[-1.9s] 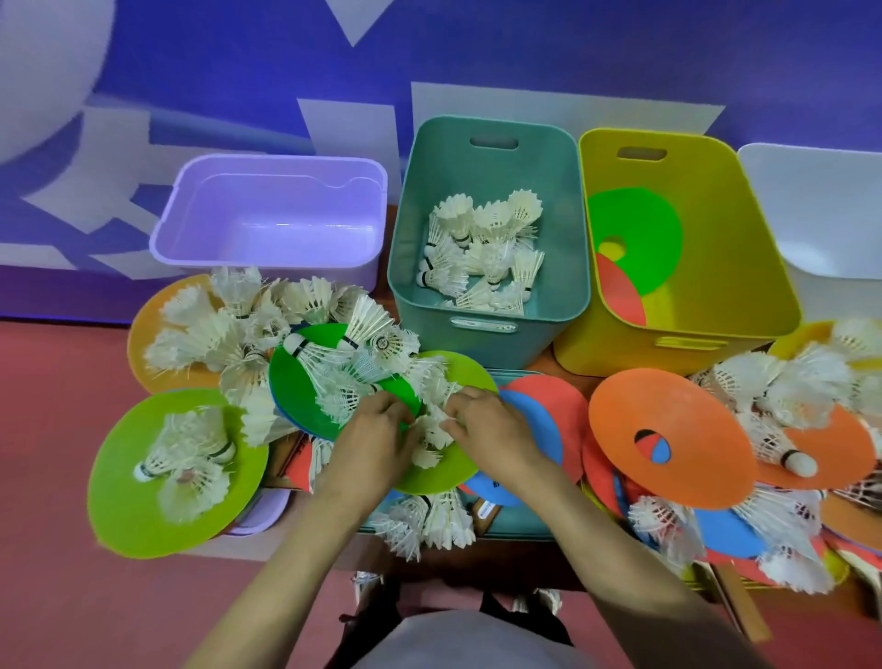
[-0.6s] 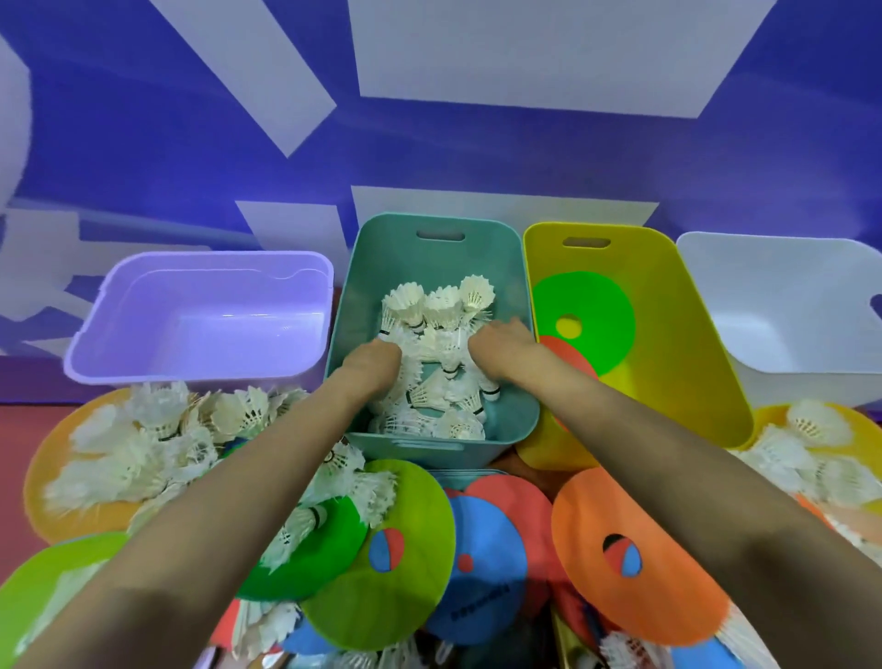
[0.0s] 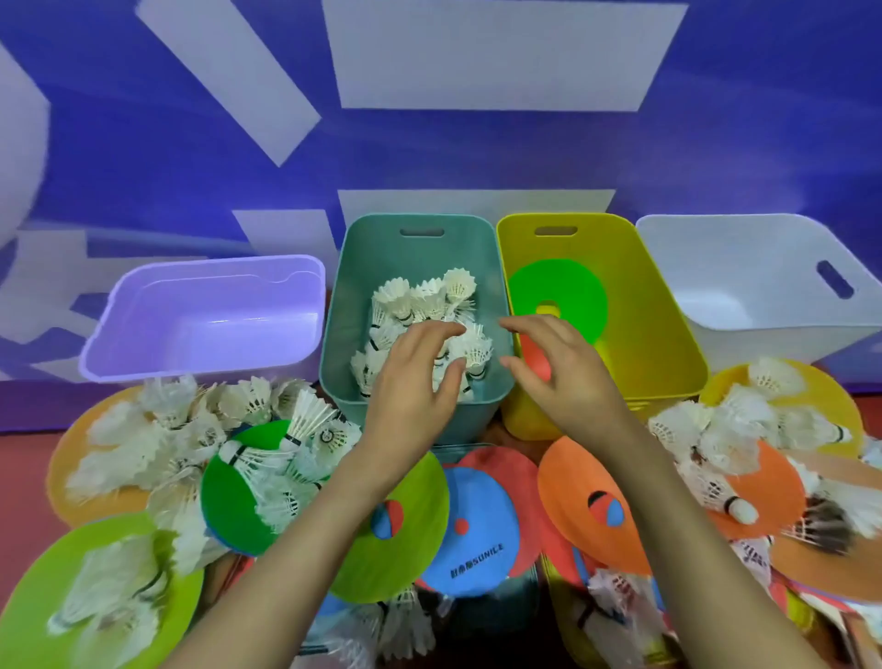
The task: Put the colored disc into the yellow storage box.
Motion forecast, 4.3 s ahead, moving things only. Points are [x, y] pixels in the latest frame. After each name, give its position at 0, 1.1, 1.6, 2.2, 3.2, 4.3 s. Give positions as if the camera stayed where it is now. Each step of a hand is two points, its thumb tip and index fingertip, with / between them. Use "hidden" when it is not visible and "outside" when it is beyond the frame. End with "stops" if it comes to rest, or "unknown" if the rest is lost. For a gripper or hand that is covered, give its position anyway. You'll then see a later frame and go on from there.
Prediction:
orange disc: [599, 505] [598, 486] [590, 392] [594, 221] [572, 296] [561, 301]
red disc: hidden [596, 447] [484, 380] [507, 295] [563, 367] [558, 351]
left hand: [459, 358]/[463, 329] [529, 473]/[530, 470] [518, 407]/[504, 416] [460, 303]/[445, 277] [574, 307]/[576, 286] [585, 467]/[575, 451]
right hand: [502, 357]/[498, 322] [677, 489]/[689, 458] [676, 397]/[677, 397] [687, 237]/[675, 233] [628, 268]/[614, 243] [707, 456]/[701, 447]

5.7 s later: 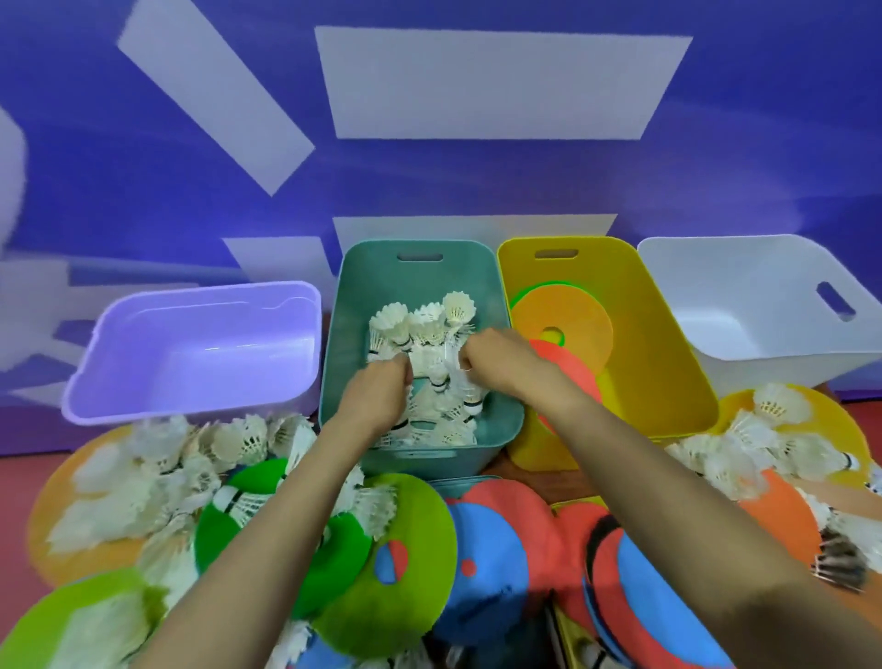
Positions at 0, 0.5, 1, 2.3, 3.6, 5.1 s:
white shuttlecock with orange center: [469, 372] [477, 416] stops
white shuttlecock: hidden hidden hidden [743, 497] [386, 320] hidden
white shuttlecock: hidden hidden hidden [786, 464] [456, 310] hidden
white shuttlecock: [738, 526] [738, 526] [738, 526] [738, 526] hidden [710, 501]
left hand: [390, 381]/[405, 379] [422, 387]/[420, 364] [719, 484]/[713, 452] [723, 517]/[722, 498] [379, 348]/[378, 332] [707, 507]/[688, 475]
right hand: [484, 360]/[475, 369] [483, 392]/[470, 362] [746, 464]/[740, 419] [802, 485]/[789, 481] [471, 323]/[465, 314] [772, 487]/[751, 440]

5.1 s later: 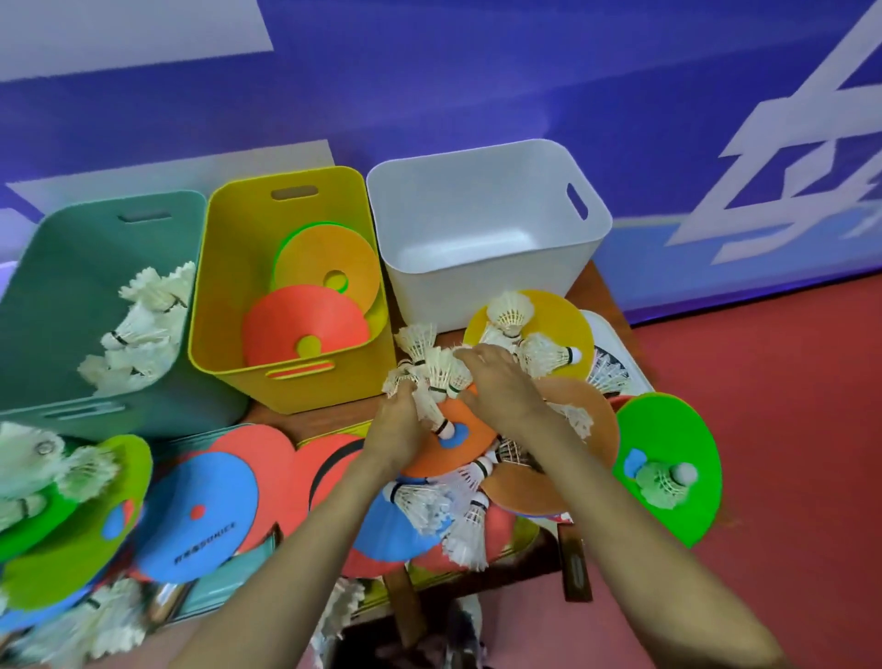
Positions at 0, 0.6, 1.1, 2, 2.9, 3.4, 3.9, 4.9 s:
white shuttlecock: [431, 412] [414, 388] [149, 346] [112, 367] hidden hidden hidden hidden
white shuttlecock: [448, 372] [449, 367] [220, 312] [149, 335] hidden hidden hidden hidden
orange disc: [452, 435] [452, 435] [452, 435] [452, 435] [452, 435] [436, 421] [410, 366] [160, 230]
red disc: hidden hidden hidden hidden hidden hidden [411, 406] [257, 205]
left hand: [425, 419]/[415, 391] [401, 386]/[396, 360] [132, 334]/[120, 321] [102, 368]/[125, 352] [321, 445]/[327, 421] [464, 472]/[462, 444] [406, 396]/[389, 400] [127, 221]/[133, 213]
right hand: [467, 389]/[457, 348] [461, 364]/[442, 338] [230, 311]/[206, 286] [157, 336]/[156, 329] [397, 408]/[396, 380] [477, 427]/[486, 407] [441, 376]/[446, 329] [292, 161]/[292, 156]

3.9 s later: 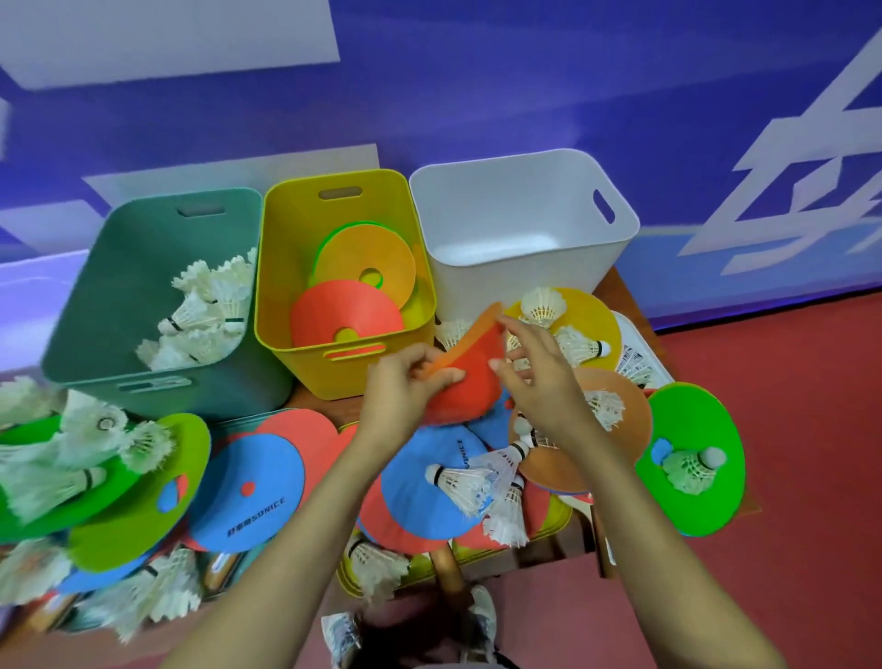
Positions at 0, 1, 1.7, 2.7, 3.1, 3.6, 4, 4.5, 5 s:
orange disc: [466, 345] [246, 215] [343, 318] [312, 326] stops
red disc: [466, 382] [349, 203] [348, 246] [360, 280] stops
white shuttlecock: [460, 486] [460, 486] [460, 486] [460, 486] [471, 487] [440, 436] [340, 346] [121, 303] [173, 302]
white plastic shuttlecock: [499, 466] [499, 466] [499, 466] [499, 466] [492, 465] [493, 416] [424, 331] [221, 267] [231, 303]
left hand: [464, 371]/[449, 374] [224, 207]/[230, 200] [352, 314]/[340, 316] [489, 485]/[481, 441] [467, 510]/[474, 459] [453, 464]/[440, 401] [369, 368]/[320, 324] [128, 311]/[76, 273] [176, 313]/[147, 270]
right hand: [493, 356]/[497, 314] [368, 159]/[369, 154] [372, 266]/[363, 256] [496, 420]/[494, 397] [494, 472]/[486, 444] [520, 405]/[510, 402] [441, 319]/[434, 307] [227, 255]/[220, 236] [229, 271]/[226, 260]

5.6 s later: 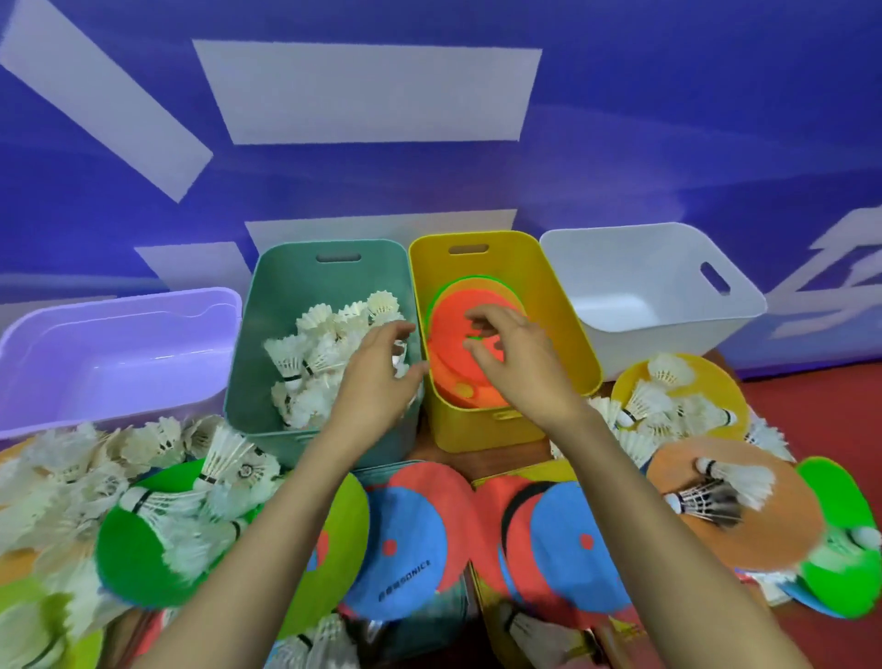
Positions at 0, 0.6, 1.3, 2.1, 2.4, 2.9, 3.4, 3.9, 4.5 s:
white shuttlecock: [540, 639] [540, 639] [537, 627] [383, 419] [300, 353] [302, 323] hidden hidden hidden
white shuttlecock with orange center: [673, 592] [673, 592] [660, 583] [480, 408] [383, 349] [352, 376] [345, 397] stops
white shuttlecock: [740, 480] [740, 480] [740, 480] [740, 480] [740, 480] [740, 480] [740, 480] [740, 480] [720, 474]
left hand: [426, 360]/[415, 326] [617, 585]/[606, 543] [534, 615]/[532, 600] [354, 428]/[370, 407] [279, 364]/[279, 342] [276, 341]/[278, 322] [307, 354]/[307, 334] [528, 394]/[529, 368] [714, 509]/[700, 472]
right hand: [467, 340]/[464, 315] [663, 554]/[652, 518] [676, 549]/[652, 541] [497, 380]/[478, 363] [409, 324]/[393, 304] [369, 350]/[353, 350] [358, 344]/[352, 321] [582, 372]/[578, 337] [746, 486]/[727, 450]

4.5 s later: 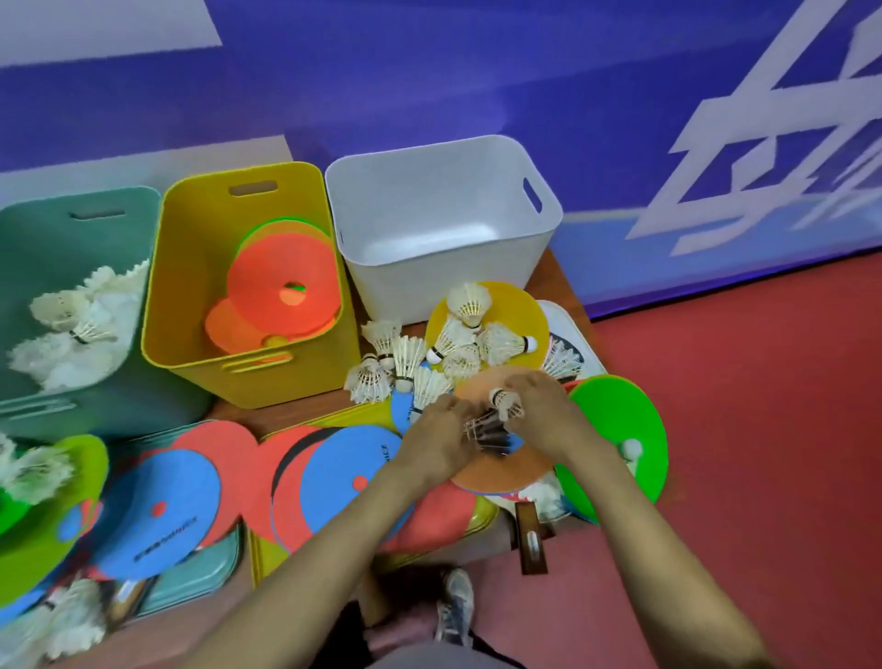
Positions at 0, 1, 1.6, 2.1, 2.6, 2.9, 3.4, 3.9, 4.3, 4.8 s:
black shuttlecock: [487, 432] [197, 347] outside [76, 261] hidden hidden hidden hidden hidden hidden
white shuttlecock: [506, 403] [292, 344] [95, 268] [116, 270] stops
blue disc: [353, 481] [353, 481] [353, 481] [353, 481] [353, 481] [353, 481] [353, 481] [355, 471] [304, 457] [291, 483]
red disc: [288, 503] [288, 503] [288, 503] [288, 503] [288, 503] [288, 503] [288, 503] [288, 503] [288, 503] [350, 510]
left hand: [475, 440]/[476, 404] [235, 361]/[162, 307] outside [69, 296]/[54, 267] [158, 323]/[165, 296] [339, 400]/[339, 369] [349, 516]/[320, 438] [327, 486]/[287, 437] [253, 462]/[254, 458] [235, 496]/[231, 491]
right hand: [510, 413]/[505, 379] [284, 314]/[273, 309] [58, 239]/[71, 243] [103, 270]/[108, 247] [200, 304]/[204, 267] [384, 379]/[387, 349] [387, 471]/[397, 423] [372, 449]/[378, 448] [374, 439]/[376, 427] [361, 494]/[384, 455]

